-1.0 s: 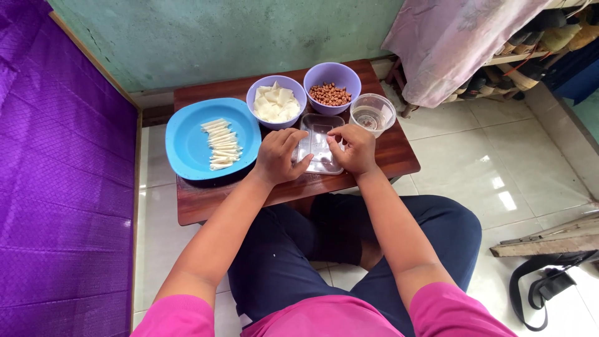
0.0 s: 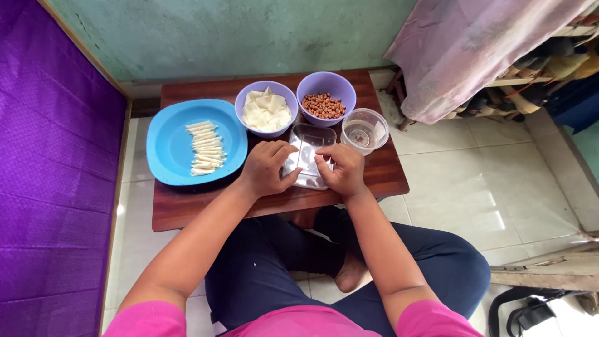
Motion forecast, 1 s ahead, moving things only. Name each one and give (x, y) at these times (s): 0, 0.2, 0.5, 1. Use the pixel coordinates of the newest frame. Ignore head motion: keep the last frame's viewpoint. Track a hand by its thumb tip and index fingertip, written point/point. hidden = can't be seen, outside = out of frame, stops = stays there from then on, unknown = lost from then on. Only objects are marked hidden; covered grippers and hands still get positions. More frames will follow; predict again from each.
left hand: (300, 167)/(298, 150) (302, 165)/(299, 151) (299, 160)/(296, 148) (275, 137)/(273, 131)
right hand: (315, 155)/(315, 153) (317, 153)/(317, 151) (316, 151)/(315, 149) (322, 146)/(323, 143)

